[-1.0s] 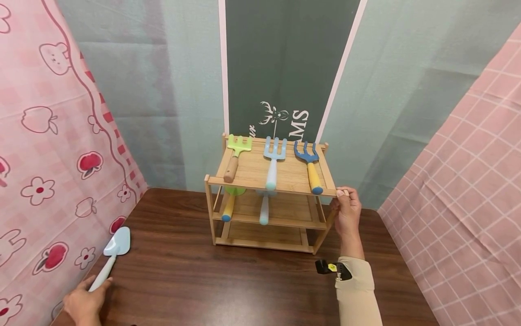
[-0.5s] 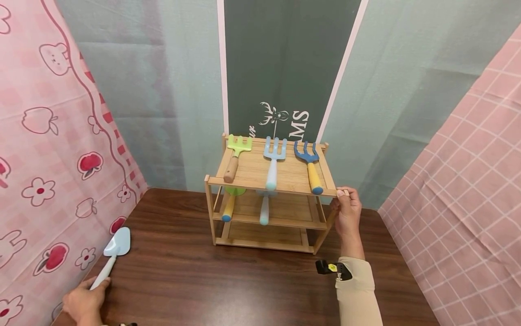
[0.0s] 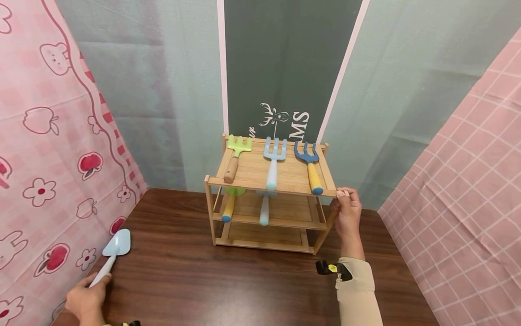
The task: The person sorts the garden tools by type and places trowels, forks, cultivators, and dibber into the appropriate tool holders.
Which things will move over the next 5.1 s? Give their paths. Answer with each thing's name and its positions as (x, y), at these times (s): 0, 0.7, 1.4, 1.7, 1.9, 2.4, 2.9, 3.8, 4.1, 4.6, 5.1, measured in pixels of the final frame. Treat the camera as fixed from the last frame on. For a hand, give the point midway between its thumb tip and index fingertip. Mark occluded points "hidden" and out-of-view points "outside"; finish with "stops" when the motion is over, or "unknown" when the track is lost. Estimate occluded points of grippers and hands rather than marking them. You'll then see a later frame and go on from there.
light blue toy trowel: (113, 255) (113, 256) (112, 247) (112, 247) (110, 250) (114, 247) (123, 248) (132, 246) (140, 245) (152, 243) (166, 242)
left hand: (99, 281) (103, 274) (101, 268) (100, 268) (102, 271) (107, 269) (118, 269) (131, 272) (137, 272) (149, 274) (163, 274)

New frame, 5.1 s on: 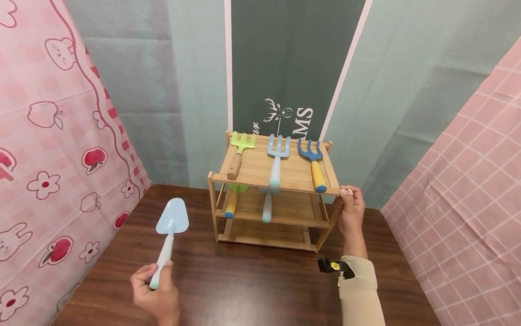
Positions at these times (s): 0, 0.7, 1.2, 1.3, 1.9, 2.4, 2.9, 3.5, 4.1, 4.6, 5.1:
light blue toy trowel: (169, 237) (196, 238) (207, 235) (209, 235) (227, 230) (241, 222) (257, 219) (273, 211) (291, 210) (296, 205) (300, 204)
left hand: (165, 269) (190, 269) (202, 268) (204, 267) (223, 262) (240, 252) (258, 248) (276, 239) (297, 231) (307, 218) (311, 210)

